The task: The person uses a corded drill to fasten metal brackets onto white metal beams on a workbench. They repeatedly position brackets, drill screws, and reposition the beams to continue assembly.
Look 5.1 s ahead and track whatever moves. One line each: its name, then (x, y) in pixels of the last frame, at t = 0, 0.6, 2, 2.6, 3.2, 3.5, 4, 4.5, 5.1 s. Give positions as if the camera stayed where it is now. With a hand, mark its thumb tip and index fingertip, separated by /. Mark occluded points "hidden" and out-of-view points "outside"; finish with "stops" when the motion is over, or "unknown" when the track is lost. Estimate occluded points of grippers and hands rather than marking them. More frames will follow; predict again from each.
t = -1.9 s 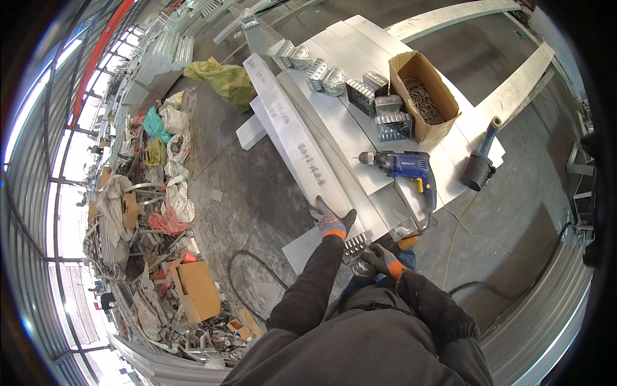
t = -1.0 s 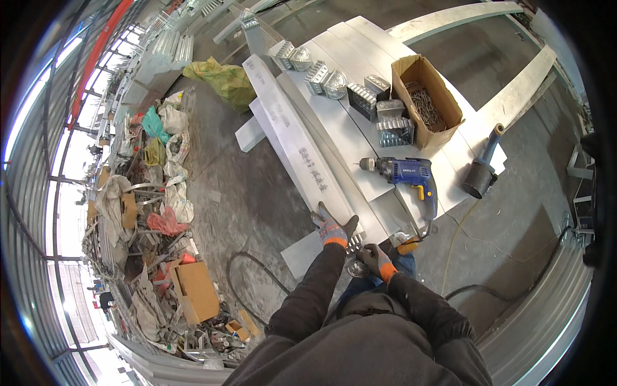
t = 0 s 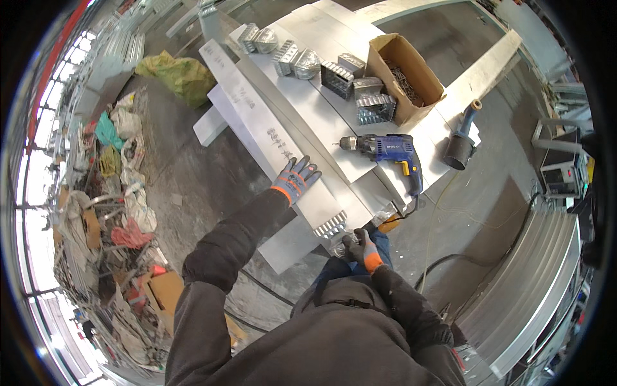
silver ornamental metal cap bracket: (336, 234) (338, 235) (350, 230) stops
blue corded drill: (389, 150) (389, 150) (383, 209) (376, 226) (359, 227) (346, 232) (310, 233) (321, 228) (317, 229)
left hand: (305, 185)/(320, 170) (336, 232)/(317, 210) (347, 230)/(324, 201) (333, 224)/(323, 201) (336, 224)/(336, 203) (342, 223)/(333, 201) (338, 235)/(330, 196) (341, 231)/(350, 212) (338, 234)/(346, 212)
right hand: (344, 239)/(355, 232) (349, 235)/(356, 223) (400, 221)/(411, 212) (400, 248)/(408, 215) (389, 246)/(383, 204) (375, 251)/(369, 204) (371, 245)/(355, 221) (385, 237)/(369, 219) (378, 237)/(361, 220)

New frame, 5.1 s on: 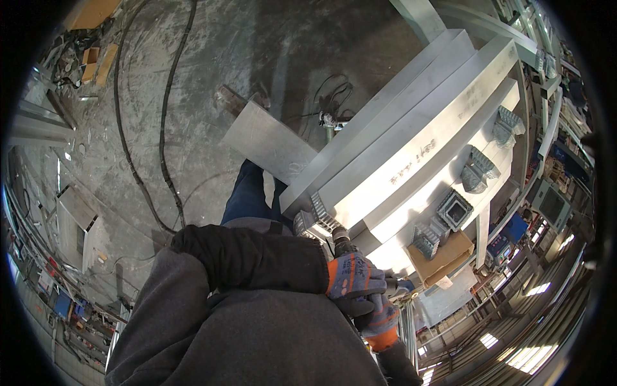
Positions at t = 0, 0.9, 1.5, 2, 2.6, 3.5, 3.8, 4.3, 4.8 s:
blue corded drill: (345, 250) (346, 254) (359, 277) (354, 274) (348, 248) stops
left hand: (370, 310)/(378, 296) (375, 310)/(387, 293) (319, 207)/(349, 197) (325, 220)/(352, 202) (371, 313)/(388, 285) (375, 308)/(387, 278) (373, 308)/(386, 278) (373, 306)/(384, 277) (368, 304)/(382, 274)
right hand: (355, 308)/(363, 289) (355, 307)/(365, 289) (354, 309)/(380, 278) (352, 305)/(377, 276) (359, 304)/(370, 288) (363, 304)/(376, 285) (364, 302)/(373, 284) (363, 303)/(372, 280) (362, 303)/(372, 277)

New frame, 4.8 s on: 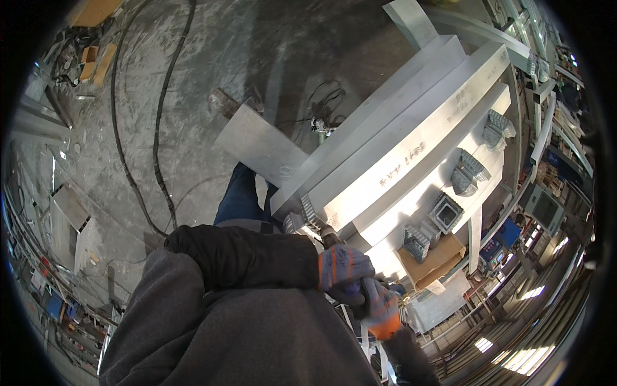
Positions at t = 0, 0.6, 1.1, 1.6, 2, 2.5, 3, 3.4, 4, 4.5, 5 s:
blue corded drill: (335, 245) (346, 267) (380, 296) (387, 250) stops
small metal rivet: hidden hidden hidden hidden hidden hidden hidden hidden (340, 229) (325, 218) hidden
left hand: (357, 305)/(371, 275) (314, 238)/(344, 205) (306, 218)/(338, 192) (305, 211)/(332, 179) (299, 175)/(310, 156) (301, 193)/(322, 165) (321, 189)/(320, 164) (304, 192)/(326, 171) (308, 204)/(335, 185) (305, 203)/(339, 188) (351, 242)/(380, 217)
right hand: (352, 305)/(361, 279) (348, 291)/(364, 260) (361, 303)/(381, 290) (383, 256)/(369, 242) (423, 262)/(423, 258) (421, 223)/(420, 219) (418, 229)/(419, 224) (431, 246)/(430, 246) (356, 236)/(355, 235) (329, 218)/(334, 217) (362, 264)/(366, 262)

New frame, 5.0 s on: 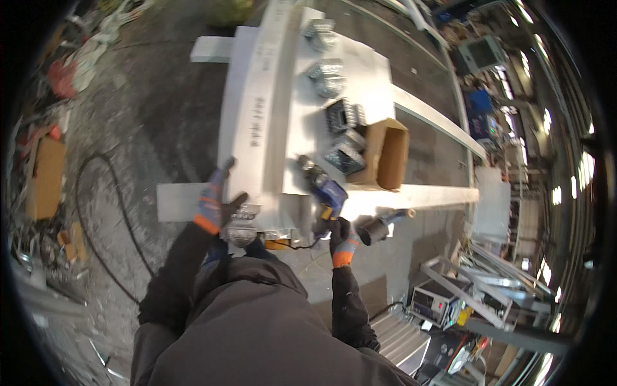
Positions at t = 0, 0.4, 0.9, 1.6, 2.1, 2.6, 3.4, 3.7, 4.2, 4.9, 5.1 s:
blue and black rivet gun: (380, 227) (379, 227) (386, 227) (311, 261) (281, 254) (278, 253) (282, 249) (286, 246) (293, 246) (272, 215) (277, 211)
left hand: (247, 193)/(236, 155) (313, 189)/(492, 114) unknown
right hand: (337, 223)/(340, 220) (395, 211)/(397, 218) (386, 217)/(390, 214) (304, 239)/(306, 240) (276, 234)/(278, 234) (272, 229)/(276, 231) (273, 227)/(276, 226) (272, 226)/(277, 225) (269, 225)/(274, 219) (258, 220)/(257, 207) (260, 217)/(259, 206)

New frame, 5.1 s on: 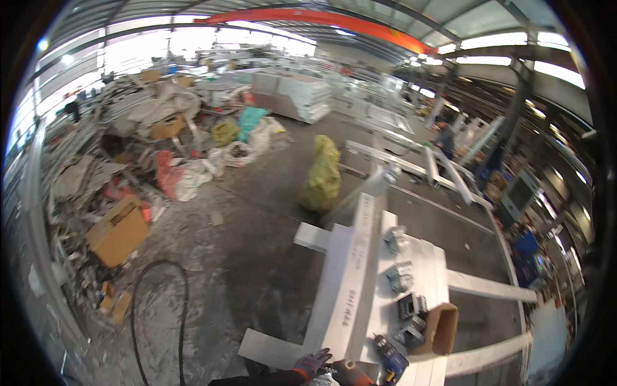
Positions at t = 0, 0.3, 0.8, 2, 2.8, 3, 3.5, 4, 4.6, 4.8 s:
silver ornamental metal cap bracket: (325, 377) (325, 377) (325, 377) (350, 375) outside (328, 385) outside stops
blue corded drill: (391, 359) (391, 359) (391, 359) (391, 359) (391, 359) (391, 359) (394, 362) (393, 366) (363, 383) (357, 379)
blue and black rivet gun: (349, 372) outside outside (426, 383) stops
left hand: (324, 368)/(331, 355) (312, 369)/(320, 354) (313, 372)/(318, 352) (341, 346)/(335, 330) (332, 325)/(320, 316) (334, 334)/(324, 319) (330, 385)/(337, 356) (327, 378)/(339, 357) (331, 372)/(341, 358) (334, 380)/(341, 358)
right hand: (333, 375)/(333, 368) outside/(343, 384) outside (366, 379)/(351, 374) outside outside (388, 375)/(397, 376) (400, 385)/(402, 384) outside outside

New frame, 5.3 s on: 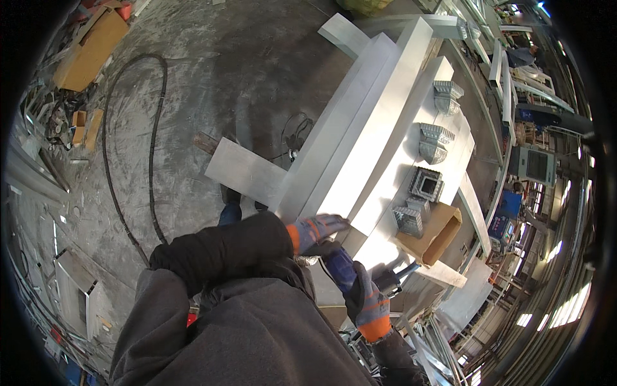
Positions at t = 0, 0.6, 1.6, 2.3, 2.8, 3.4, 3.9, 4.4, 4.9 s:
blue corded drill: (340, 268) (334, 248) (334, 246) (334, 243) (333, 242) (335, 244) (337, 244) stops
left hand: (339, 255)/(351, 227) (369, 296)/(378, 277) (371, 293)/(374, 275) (371, 291)/(378, 269) (368, 291)/(375, 266) (368, 293)/(373, 269) (364, 287)/(372, 268) (366, 287)/(370, 266) (368, 283)/(370, 263)
right hand: (350, 297)/(360, 267) (361, 302)/(362, 284) (365, 306)/(363, 285) (373, 299)/(366, 284) (374, 291)/(364, 278) (373, 292)/(363, 279) (369, 292)/(362, 281) (369, 289)/(365, 281) (368, 282)/(365, 275)

